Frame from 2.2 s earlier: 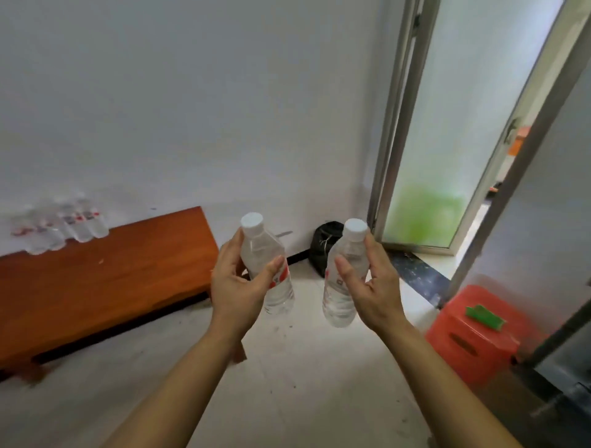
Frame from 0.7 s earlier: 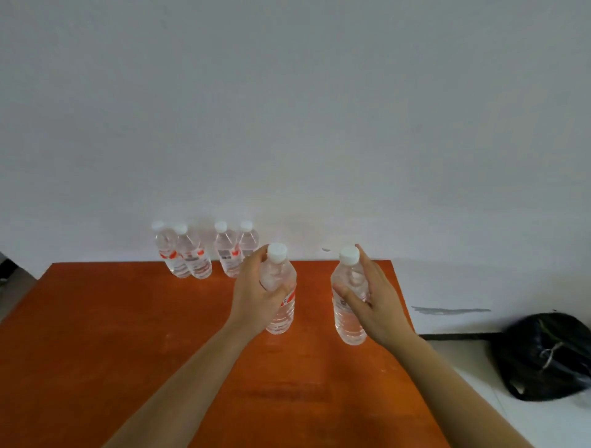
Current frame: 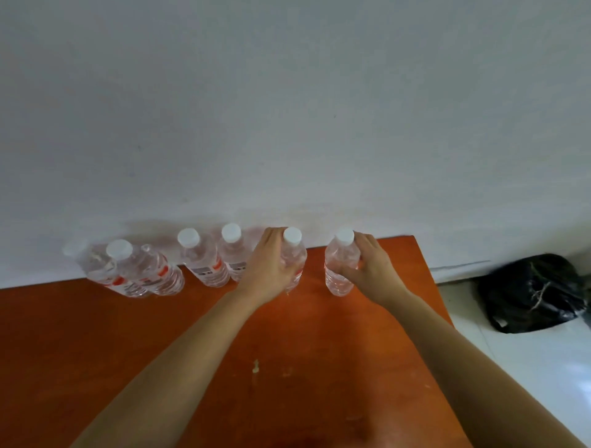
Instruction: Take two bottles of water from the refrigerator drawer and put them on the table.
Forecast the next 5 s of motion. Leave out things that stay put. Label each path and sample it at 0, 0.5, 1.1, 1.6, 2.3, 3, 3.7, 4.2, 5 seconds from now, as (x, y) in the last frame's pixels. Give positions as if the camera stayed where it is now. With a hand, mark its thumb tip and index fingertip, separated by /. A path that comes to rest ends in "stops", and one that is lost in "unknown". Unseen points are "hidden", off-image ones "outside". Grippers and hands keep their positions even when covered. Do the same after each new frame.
clear water bottle with red label: (292, 260) (278, 247) (268, 252) stops
clear water bottle with red label: (341, 264) (315, 238) (308, 244) stops
left hand: (306, 260)/(292, 234) (277, 240)/(274, 211) (272, 224)/(257, 196) outside unknown
right hand: (330, 264)/(340, 233) (307, 241)/(314, 211) (343, 214)/(355, 184) outside unknown

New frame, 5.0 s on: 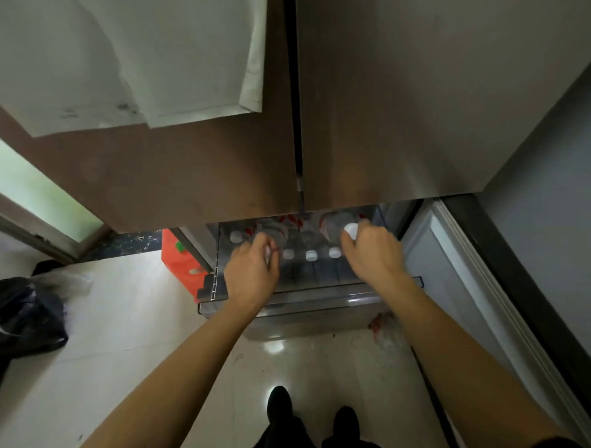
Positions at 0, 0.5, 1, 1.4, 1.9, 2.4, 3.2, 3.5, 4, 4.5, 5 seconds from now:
clear water bottle with red label: (271, 238) (279, 271) (266, 274) (73, 373) hidden hidden hidden hidden hidden hidden hidden
clear water bottle with red label: (340, 228) (331, 262) (315, 261) (177, 296) outside hidden hidden hidden hidden hidden hidden
left hand: (279, 252)/(270, 248) (281, 263)/(270, 252) (264, 263)/(254, 256) (32, 367)/outside unknown
right hand: (347, 228)/(361, 238) (329, 247)/(346, 238) (306, 263)/(316, 240) (146, 299)/(157, 254) unknown

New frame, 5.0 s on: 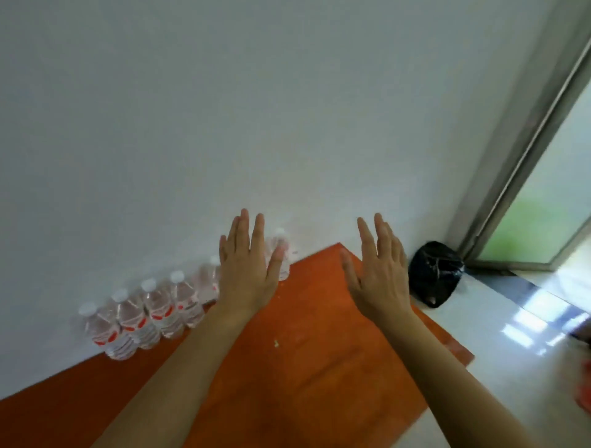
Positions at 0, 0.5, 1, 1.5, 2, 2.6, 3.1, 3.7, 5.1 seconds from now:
left hand: (279, 243)/(259, 215) outside unknown
right hand: (344, 251)/(363, 220) outside unknown

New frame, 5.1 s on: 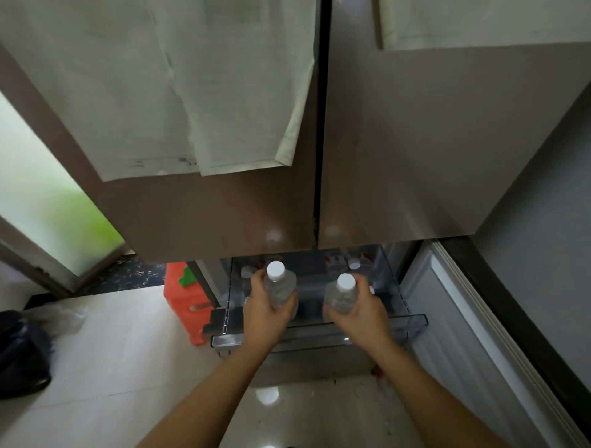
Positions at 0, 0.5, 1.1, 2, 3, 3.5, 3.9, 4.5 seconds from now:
clear water bottle with red label: (280, 288) (135, 411) hidden hidden hidden hidden hidden hidden
clear water bottle with red label: (342, 297) (279, 356) hidden hidden hidden hidden hidden hidden
left hand: (298, 293)/(272, 273) (175, 392)/(104, 371) unknown
right hand: (323, 309)/(344, 280) (253, 360)/(286, 306) unknown

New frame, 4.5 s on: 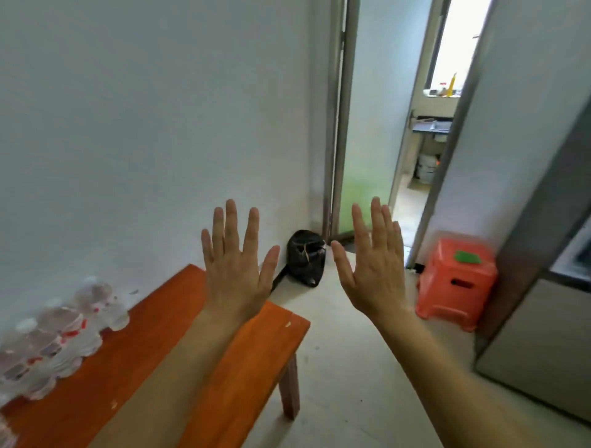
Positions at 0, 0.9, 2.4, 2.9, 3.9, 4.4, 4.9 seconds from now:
clear water bottle with red label: hidden hidden hidden (563, 275) outside outside (572, 248)
left hand: (273, 245)/(249, 207) outside outside outside outside outside outside
right hand: (338, 244)/(358, 204) outside outside outside outside outside outside

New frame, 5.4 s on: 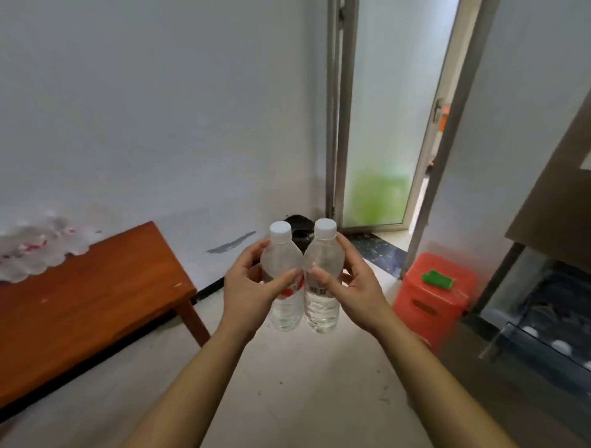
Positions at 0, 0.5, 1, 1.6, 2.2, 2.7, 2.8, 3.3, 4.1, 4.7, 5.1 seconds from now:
clear water bottle with red label: (284, 276) (50, 307) outside outside (29, 294) (26, 287) (25, 291) (25, 291) hidden hidden hidden
clear water bottle with red label: (323, 276) (69, 292) (12, 275) (16, 255) (38, 276) (29, 269) (28, 271) (28, 271) hidden hidden hidden
left hand: (301, 273)/(275, 237) outside outside outside outside outside outside outside (118, 253)/(142, 221) (337, 348)/(360, 297) (525, 329)/(537, 286)
right hand: (313, 271)/(329, 231) outside/(2, 247) outside outside (7, 261)/(3, 246) outside outside outside (140, 293)/(166, 277) (384, 443)/outside outside

